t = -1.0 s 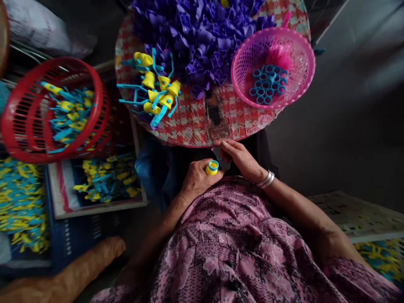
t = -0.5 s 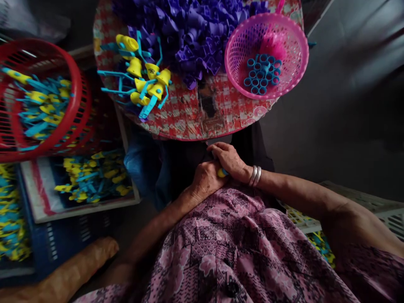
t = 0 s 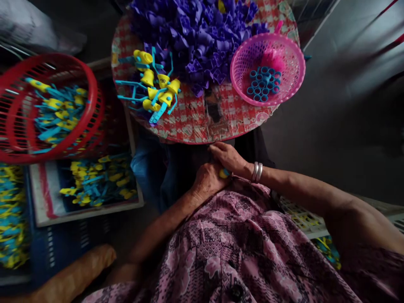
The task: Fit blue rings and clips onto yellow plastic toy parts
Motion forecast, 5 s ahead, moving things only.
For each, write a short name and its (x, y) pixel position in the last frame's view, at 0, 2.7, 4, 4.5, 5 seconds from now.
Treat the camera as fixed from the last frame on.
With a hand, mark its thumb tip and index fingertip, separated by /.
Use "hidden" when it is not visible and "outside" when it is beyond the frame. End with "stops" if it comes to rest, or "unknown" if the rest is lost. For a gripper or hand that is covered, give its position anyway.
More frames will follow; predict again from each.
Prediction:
yellow toy with blue legs: (223, 173) (209, 151) (207, 112) (209, 116) (209, 117)
left hand: (229, 176)/(225, 174) (226, 155)/(216, 158) (206, 105)/(211, 113) unknown
right hand: (209, 147)/(210, 152) (227, 131)/(220, 133) (198, 91)/(205, 110) (203, 95)/(205, 109) (204, 99)/(205, 110)

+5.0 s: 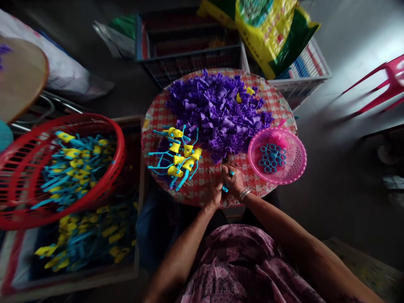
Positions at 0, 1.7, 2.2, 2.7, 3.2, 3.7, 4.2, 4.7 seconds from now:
yellow toy with blue legs: (227, 182) (227, 196) (226, 196) (225, 196) (227, 198) (222, 203) (221, 199) (148, 200)
left hand: (227, 177)/(228, 179) (226, 195)/(225, 187) (233, 201)/(221, 189) (231, 196)/(219, 186) (226, 196)/(218, 186) (227, 207)/(217, 189) (230, 202)/(214, 187) (127, 197)/(148, 191)
right hand: (223, 166)/(223, 174) (222, 203)/(225, 181) (231, 193)/(229, 186) (231, 194)/(229, 190) (232, 194)/(229, 189) (233, 192)/(230, 187) stops

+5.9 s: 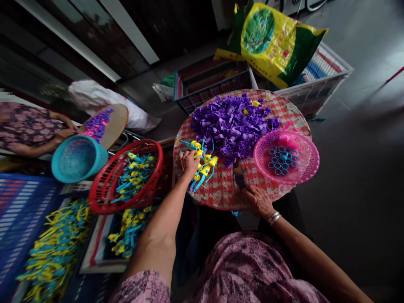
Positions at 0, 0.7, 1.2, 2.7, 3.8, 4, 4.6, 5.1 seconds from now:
yellow toy with blue legs: hidden hidden (195, 137) (237, 206) (240, 214) (240, 213) (239, 216) (259, 235)
small blue ring: hidden hidden hidden (239, 203) (241, 209) (241, 209) (242, 212) (243, 217)
left hand: (199, 155)/(198, 152) (217, 156)/(215, 153) (200, 140)/(197, 136) (248, 209)/(243, 205) (252, 220)/(247, 213) (251, 220)/(246, 214) (251, 219)/(246, 215) (262, 237)/(262, 233)
right hand: (246, 196)/(241, 191) (246, 195)/(241, 190) (245, 194)/(241, 191) (237, 208)/(237, 200) (239, 216)/(236, 207) (239, 216)/(237, 209) (242, 217)/(237, 207) (250, 209)/(246, 217)

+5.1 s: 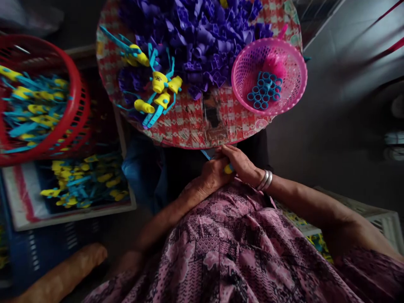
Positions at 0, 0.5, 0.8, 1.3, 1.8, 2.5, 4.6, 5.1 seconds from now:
yellow toy with blue legs: (228, 169) (226, 172) (212, 164) (214, 164) (230, 179) (208, 163) (209, 116) (208, 124)
small blue ring: (212, 149) (212, 156) (213, 160) (214, 160) (212, 159) (209, 158) hidden hidden
right hand: (220, 145)/(216, 154) (219, 145)/(213, 156) (220, 132)/(211, 149) (223, 137)/(213, 151) (220, 152)/(217, 162) (216, 133)/(207, 152) (206, 100)/(204, 100) (206, 106)/(201, 101)

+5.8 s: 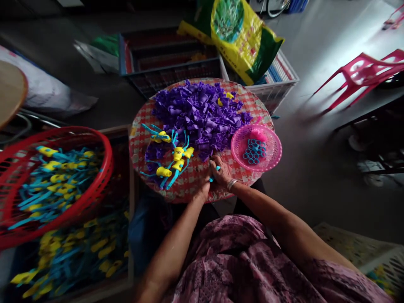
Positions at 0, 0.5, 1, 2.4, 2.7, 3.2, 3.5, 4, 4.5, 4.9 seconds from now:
yellow toy with blue legs: (214, 174) (207, 197) (212, 201) hidden hidden hidden hidden hidden hidden hidden
yellow toy with blue legs: (163, 172) (163, 172) (163, 172) hidden (163, 168) (175, 169) (206, 206) (211, 192) (215, 184) (216, 184)
left hand: (216, 172)/(215, 170) (218, 202)/(204, 187) (222, 206)/(209, 191) unknown
right hand: (212, 163)/(210, 157) (227, 189)/(224, 179) (226, 187)/(224, 179) (227, 188)/(223, 181) (227, 189)/(223, 181) (227, 189)/(223, 183) (227, 190)/(223, 184) (226, 189)/(222, 184) (227, 193)/(223, 189) (244, 153)/(244, 156)

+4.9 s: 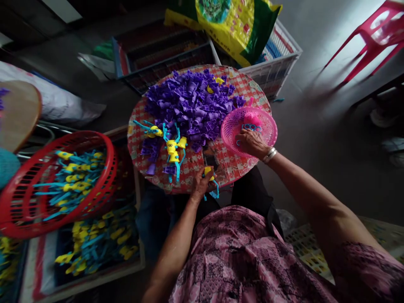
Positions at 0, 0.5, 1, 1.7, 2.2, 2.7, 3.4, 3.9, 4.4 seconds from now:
yellow toy with blue legs: (209, 173) (209, 177) (210, 191) (207, 195) (201, 198) (209, 195) (207, 198) stops
small blue ring: hidden (226, 154) (213, 187) (219, 176) (222, 170) (217, 177) (207, 190) (207, 193) (206, 196)
left hand: (215, 169)/(214, 168) (217, 177)/(215, 172) (220, 196)/(216, 187) (216, 197)/(213, 187) (210, 197)/(206, 189) (214, 193)/(211, 187) (215, 200)/(211, 195) (216, 200)/(209, 194) (213, 204)/(210, 196)
right hand: (237, 139)/(238, 142) (224, 158)/(223, 151) (211, 193)/(210, 185) (226, 172)/(222, 168) (235, 170)/(230, 166) (222, 173)/(219, 167) (206, 195)/(201, 189) (210, 194)/(202, 191) (207, 203)/(201, 194)

